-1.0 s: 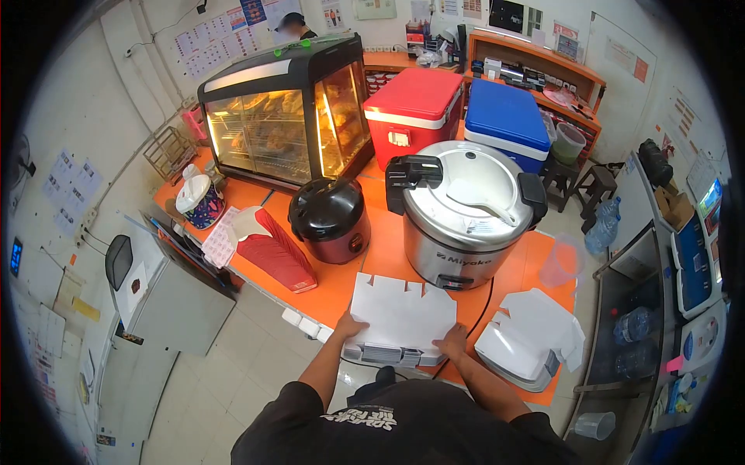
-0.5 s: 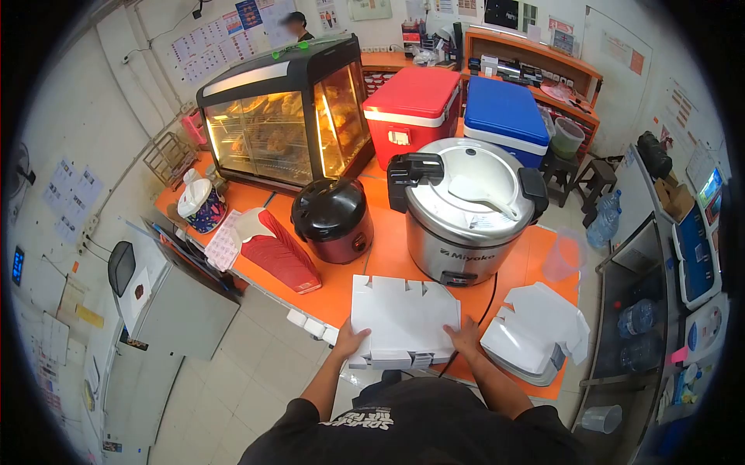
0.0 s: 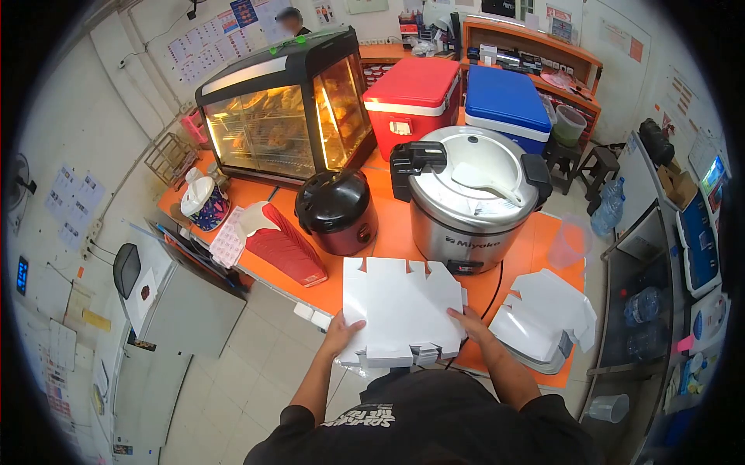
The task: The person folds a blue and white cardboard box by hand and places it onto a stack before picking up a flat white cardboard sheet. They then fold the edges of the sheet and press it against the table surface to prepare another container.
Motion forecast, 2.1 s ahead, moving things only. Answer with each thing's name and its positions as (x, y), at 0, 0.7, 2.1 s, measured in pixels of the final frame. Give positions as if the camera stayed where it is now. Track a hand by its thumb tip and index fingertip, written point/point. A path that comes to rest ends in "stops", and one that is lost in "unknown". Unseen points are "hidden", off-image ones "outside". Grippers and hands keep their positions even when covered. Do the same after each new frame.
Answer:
left hand: (366, 321)/(356, 304) (374, 320)/(368, 310) (381, 320)/(371, 310)

